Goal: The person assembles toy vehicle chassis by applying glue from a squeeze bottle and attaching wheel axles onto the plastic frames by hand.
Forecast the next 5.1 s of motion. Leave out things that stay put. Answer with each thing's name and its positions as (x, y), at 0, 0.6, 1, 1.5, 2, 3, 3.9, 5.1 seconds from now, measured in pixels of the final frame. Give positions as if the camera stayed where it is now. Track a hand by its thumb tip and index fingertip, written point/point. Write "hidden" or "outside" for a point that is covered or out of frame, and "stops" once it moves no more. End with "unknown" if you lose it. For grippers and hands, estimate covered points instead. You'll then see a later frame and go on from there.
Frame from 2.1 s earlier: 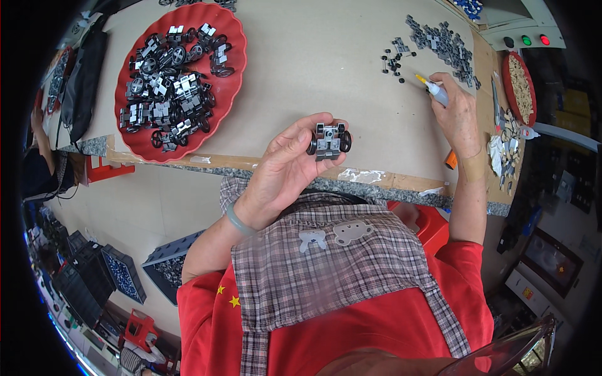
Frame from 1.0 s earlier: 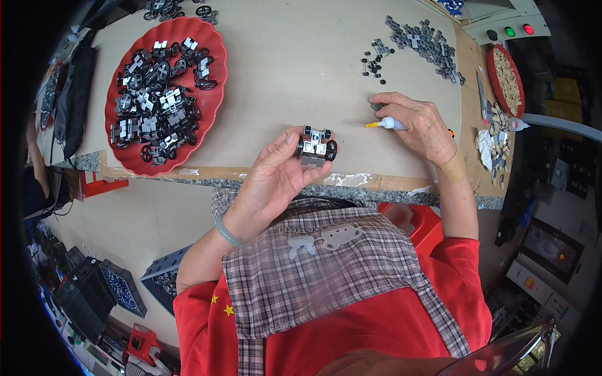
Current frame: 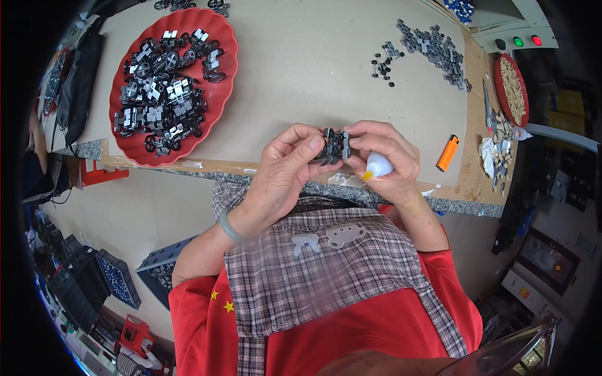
white glue bottle with yellow nozzle: (378, 165) (375, 170) (373, 172) (377, 145) (371, 153) (366, 143) (375, 129) (374, 124)
grey toy chassis with black wheels: (332, 147) (335, 150) (334, 151) (335, 161) (332, 148) (334, 133) hidden hidden
grey toy chassis with black wheels: (218, 6) (218, 6) (218, 6) (218, 6) (218, 6) (218, 6) (218, 6) (334, 135)
left hand: (315, 135)/(325, 137) (328, 148)/(332, 142) (329, 150)/(336, 139) (324, 144)/(338, 146) (334, 159)/(329, 144) (326, 150)/(323, 132) (197, 16)/(196, 2) (330, 134)/(343, 127)
right hand: (346, 158)/(354, 140) (340, 158)/(352, 142) (339, 159)/(349, 145) (348, 154)/(354, 136) (339, 167)/(344, 149) (337, 146)/(341, 137) (353, 130)/(350, 117) (345, 125)/(346, 102)

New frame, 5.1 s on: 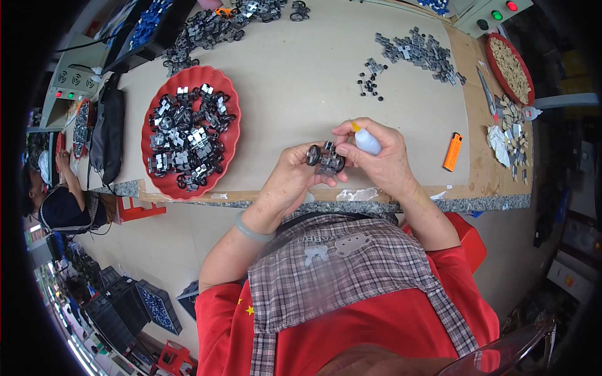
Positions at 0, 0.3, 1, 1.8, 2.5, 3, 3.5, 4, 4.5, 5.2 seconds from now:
white glue bottle with yellow nozzle: (366, 141) (362, 156) (388, 97) (366, 107) (363, 171) (358, 179) (370, 166) (375, 157) stops
grey toy chassis with black wheels: (325, 159) (334, 184) (329, 183) (318, 175) (322, 178) (321, 175) (326, 176) (327, 174) (327, 173) (331, 176)
left hand: (329, 158)/(342, 149) (322, 174)/(349, 173) (316, 175)/(342, 166) (301, 164)/(334, 158) (303, 161)/(331, 161) (307, 160)/(336, 157) (307, 159)/(338, 158) (309, 158)/(340, 157) (308, 159)/(339, 155) (318, 165)/(345, 159)
right hand: (340, 148)/(337, 127) (340, 169)/(335, 151) (380, 97)/(382, 89) (369, 108)/(365, 101) (344, 174)/(339, 160) (344, 178)/(340, 162) (350, 175)/(340, 157) (352, 169)/(349, 158) (354, 169)/(350, 153) (352, 171)/(353, 159)

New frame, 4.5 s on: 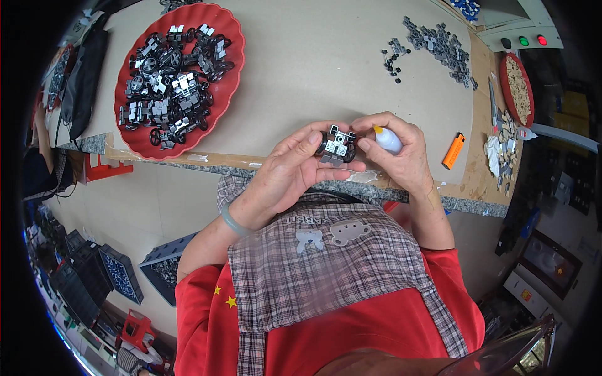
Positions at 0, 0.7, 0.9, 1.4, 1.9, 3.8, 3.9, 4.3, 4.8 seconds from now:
white glue bottle with yellow nozzle: (387, 140) (387, 140) (387, 140) (385, 144) (383, 157) (391, 132) (392, 131) (397, 128) (386, 141)
grey toy chassis with black wheels: (337, 146) (343, 150) (343, 150) (342, 144) (335, 151) (326, 152) (325, 152) (323, 148) (321, 149)
left hand: (315, 125)/(346, 128) (326, 134)/(353, 133) (330, 137)/(354, 133) (337, 141)/(344, 124) (336, 148)/(343, 134) (310, 138)/(325, 134) (308, 137)/(323, 133) (305, 130)/(322, 129) (305, 131)/(321, 130)
right hand: (359, 146)/(359, 128) (357, 147)/(360, 135) (355, 144)/(360, 135) (356, 141)/(363, 135) (350, 152)/(356, 145) (378, 141)/(379, 116) (384, 138)/(385, 116) (383, 138)/(401, 98) (376, 150)/(396, 108)

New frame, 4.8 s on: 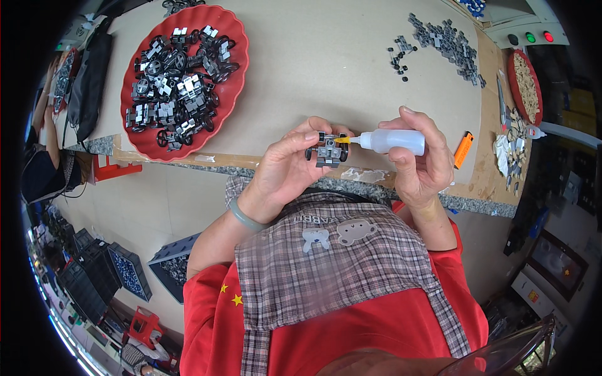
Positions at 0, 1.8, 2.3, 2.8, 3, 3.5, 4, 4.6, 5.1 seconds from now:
white glue bottle with yellow nozzle: (392, 142) (389, 145) (380, 152) (377, 151) (390, 149) (393, 155) (426, 125) (454, 63) (435, 55)
right hand: (382, 151)/(402, 108) (376, 151)/(400, 114) (372, 166)/(392, 121) (364, 163)/(387, 119) (380, 160)/(401, 118) (381, 164)/(405, 126) (416, 128)/(437, 105) (439, 64)/(443, 57) (440, 59)/(433, 43)

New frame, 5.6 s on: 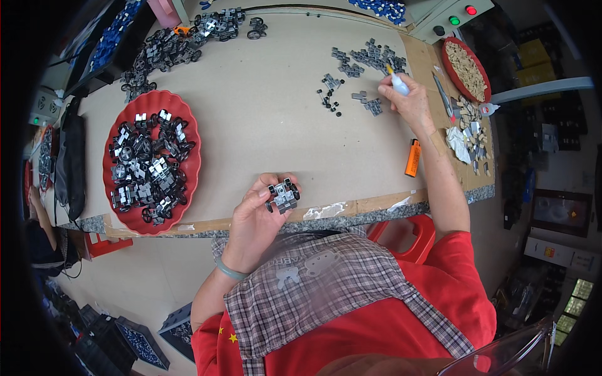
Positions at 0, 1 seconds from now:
white glue bottle with yellow nozzle: (399, 84) (397, 103)
right hand: (380, 89)/(382, 86) (384, 109)/(385, 101)

